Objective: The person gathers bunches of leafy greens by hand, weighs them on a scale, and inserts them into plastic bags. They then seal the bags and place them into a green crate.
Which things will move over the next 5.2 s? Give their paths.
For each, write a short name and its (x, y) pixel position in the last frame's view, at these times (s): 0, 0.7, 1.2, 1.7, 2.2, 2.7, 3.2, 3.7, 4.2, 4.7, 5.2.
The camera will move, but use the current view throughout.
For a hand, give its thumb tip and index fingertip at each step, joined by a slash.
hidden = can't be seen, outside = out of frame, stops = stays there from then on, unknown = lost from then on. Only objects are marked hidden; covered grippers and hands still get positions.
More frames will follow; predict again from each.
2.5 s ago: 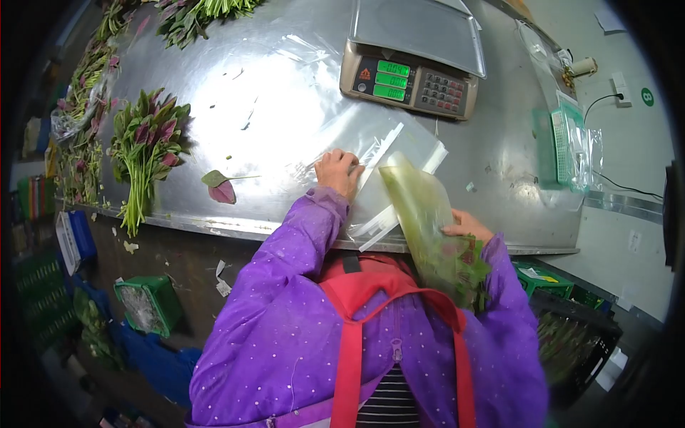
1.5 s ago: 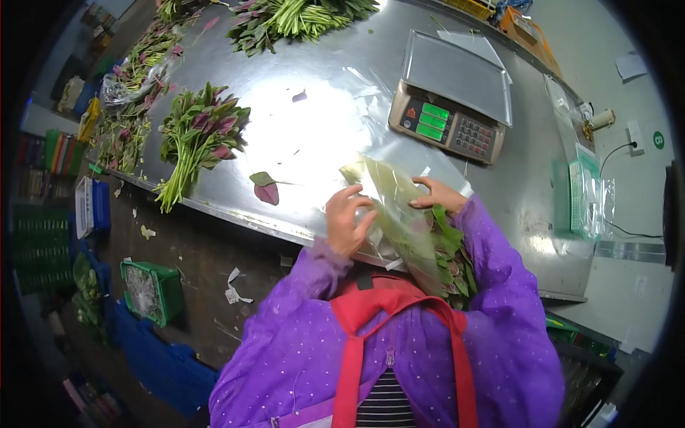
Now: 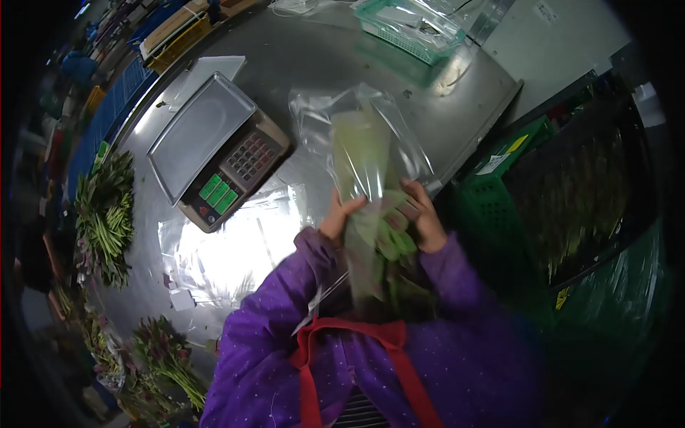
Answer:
bunch of amaranth greens: (380, 209) (346, 237) (337, 236) (328, 238) (337, 240) (343, 237) (342, 226) (342, 221) (354, 125) (286, 217) (275, 265)
clear plastic bag: (364, 160) (344, 212) (342, 204) (335, 222) (338, 221) (343, 217) (341, 214) (340, 208) (355, 168) (278, 224) (272, 265)
translucent plastic wrapping sheet: (366, 193) (340, 211) (328, 207) (325, 200) (329, 210) (341, 199) (327, 203) (326, 196) (326, 155) (334, 193) (343, 190)
white adhesive backing strip: hidden hidden hidden hidden hidden hidden hidden hidden (454, 154) (269, 155) (276, 239)
left hand: (354, 191)/(367, 191) (324, 267)/(324, 244) (330, 270)/(295, 229) (289, 245)/(302, 234) (332, 291)/(300, 261) (310, 270)/(307, 255) (312, 282)/(315, 277) (317, 289)/(312, 288) (264, 141)/(265, 159) (161, 181)/(185, 206) (196, 219)/(224, 230)
right hand: (402, 197)/(400, 186) (380, 248)/(381, 231) (370, 269)/(374, 271) (370, 261)/(372, 256) (386, 284)/(389, 284) (360, 261)/(382, 224) (382, 268)/(387, 241) (386, 274)/(385, 263) (456, 111)/(442, 128) (423, 87)/(412, 105) (243, 218)/(269, 208)

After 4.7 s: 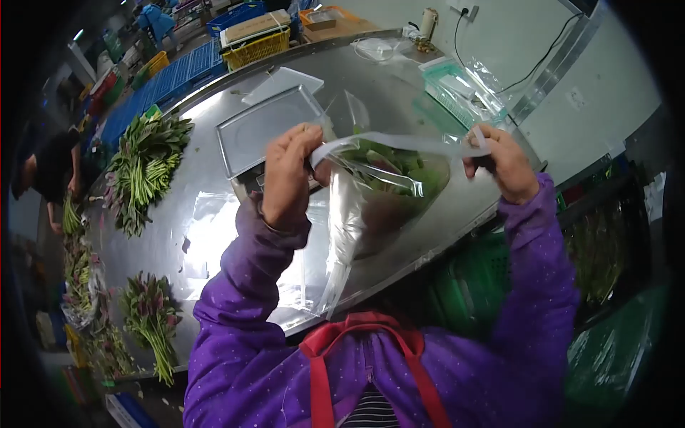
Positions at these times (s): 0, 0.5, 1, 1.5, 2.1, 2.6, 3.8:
bunch of amaranth greens: (391, 184) (394, 208) (374, 210) (392, 218) (418, 230) (422, 196) (402, 219)
clear plastic bag: (383, 187) (383, 210) (358, 204) (371, 219) (390, 242) (434, 214) (409, 234)
translucent plastic wrapping sheet: (385, 209) (398, 206) (443, 122) (340, 120) (281, 125) stops
white adhesive backing strip: (396, 142) (385, 192) (365, 194) (405, 241) (460, 311) (472, 287) (430, 307)
left hand: (313, 126)/(322, 151) (326, 163)/(342, 179) (338, 166)/(350, 190) unknown
right hand: (481, 135)/(473, 144) (369, 171)/(380, 176) (393, 139)/(389, 137) unknown

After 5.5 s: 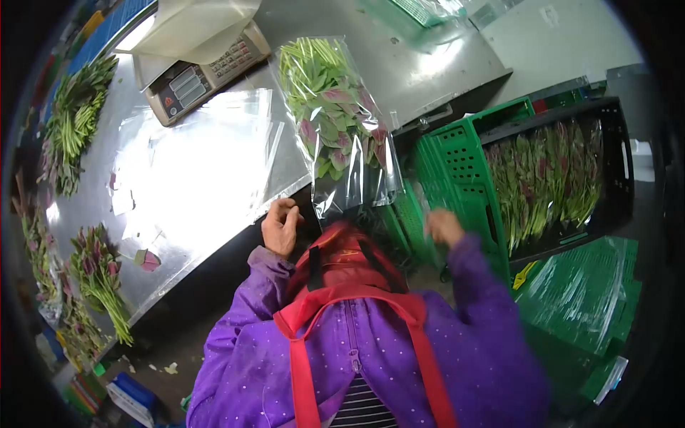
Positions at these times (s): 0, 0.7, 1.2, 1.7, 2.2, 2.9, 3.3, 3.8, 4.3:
bunch of amaranth greens: (330, 107) (335, 100) (335, 103) (336, 98) (330, 97) (311, 141) (410, 139) (608, 157) (623, 171)
clear plastic bag: (337, 126) (339, 117) (342, 120) (337, 100) (330, 97) (315, 140) (411, 139) (608, 157) (623, 171)
left hand: (296, 209)/(294, 205) (321, 192)/(323, 186) (319, 197)/(315, 197) (302, 174)/(300, 180) (298, 153)/(285, 140) (261, 160)/(255, 134) (385, 192)/(390, 174) (587, 153)/(594, 144) (602, 188)/(616, 197)
right hand: (430, 216)/(428, 224) (393, 156)/(390, 160) (414, 156)/(414, 144) (403, 145)/(400, 147) (396, 134)/(393, 113) (396, 13)/(400, 26) (481, 214)/(466, 176) (612, 193)/(615, 194) (636, 230)/(636, 231)

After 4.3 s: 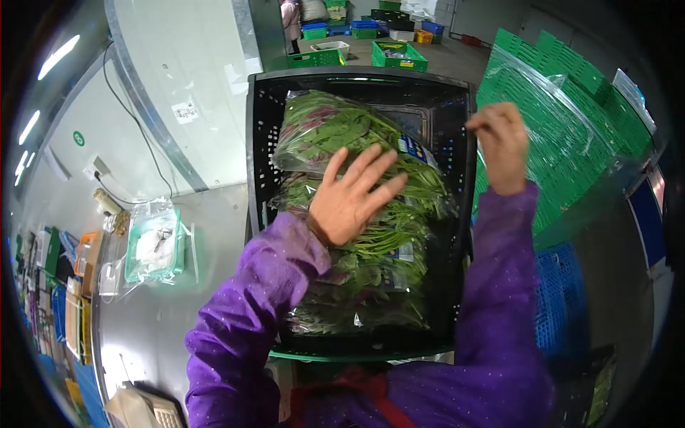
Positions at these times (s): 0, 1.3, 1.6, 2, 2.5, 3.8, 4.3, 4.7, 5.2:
bunch of amaranth greens: (353, 139) (363, 110) (368, 118) (350, 144) hidden hidden hidden hidden hidden
clear plastic bag: (353, 139) (363, 110) (368, 118) (350, 144) hidden hidden hidden hidden hidden
left hand: (374, 205)/(399, 177) (332, 109)/(322, 95) (334, 116)/(325, 102) (343, 153)/(346, 126) (257, 353)/(247, 346) unknown
right hand: (486, 117)/(487, 117) (397, 138)/(410, 128) (408, 136)/(409, 137) (523, 281)/(517, 280) (302, 289)/(296, 274) outside unknown

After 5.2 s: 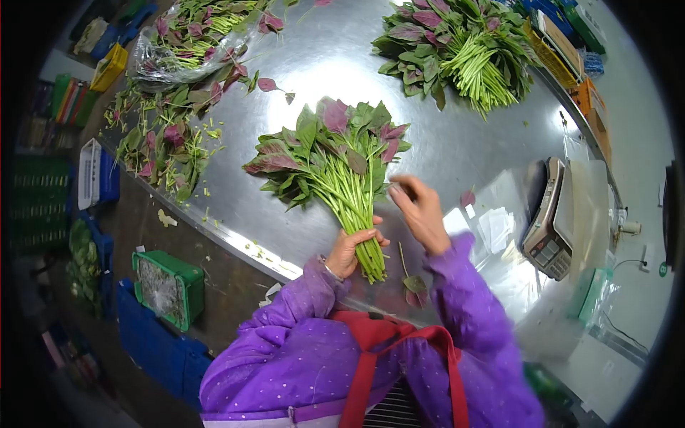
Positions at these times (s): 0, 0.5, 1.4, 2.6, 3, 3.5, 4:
bunch of amaranth greens: (337, 177) (326, 179) outside (493, 29) (493, 27) (488, 25) (485, 24)
large pile of amaranth greens: (458, 53) (458, 53) (470, 59) (471, 70) (468, 64) (470, 62) (471, 60)
left hand: (373, 230)/(379, 220) (359, 235)/(362, 229) (470, 43)/(462, 36) (473, 62)/(461, 58) (472, 60)/(463, 57) (468, 59)/(461, 54) (465, 56)/(456, 55)
right hand: (391, 192)/(395, 180) (427, 152)/(424, 156) (485, 65)/(481, 70) (502, 73)/(500, 79) (496, 69)/(496, 76) (496, 67)/(491, 67) (493, 66)/(483, 73)

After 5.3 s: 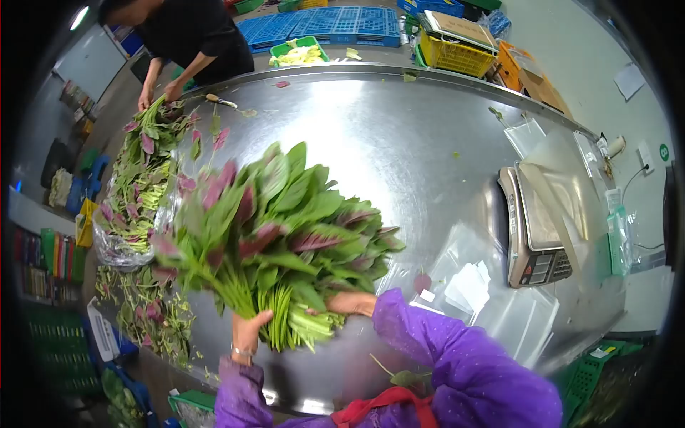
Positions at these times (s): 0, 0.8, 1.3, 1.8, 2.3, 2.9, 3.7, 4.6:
bunch of amaranth greens: (227, 257) (219, 284) (215, 302) (218, 298) (217, 306) (220, 301) (212, 308) (138, 353)
large pile of amaranth greens: (300, 257) (252, 304) (237, 338) (244, 333) stops
left hand: (271, 314)/(257, 292) (273, 325)/(261, 310) (256, 331)/(251, 318) (263, 334)/(261, 322) (257, 336)/(256, 324) (265, 335)/(262, 322) (254, 337)/(253, 326) (173, 376)/(172, 372)
right hand: (307, 312)/(303, 298) (325, 311)/(326, 298) (296, 335)/(297, 328) (281, 331)/(291, 317) (257, 335)/(263, 324) (263, 327)/(268, 314) (263, 328)/(263, 316) (279, 325)/(280, 312)

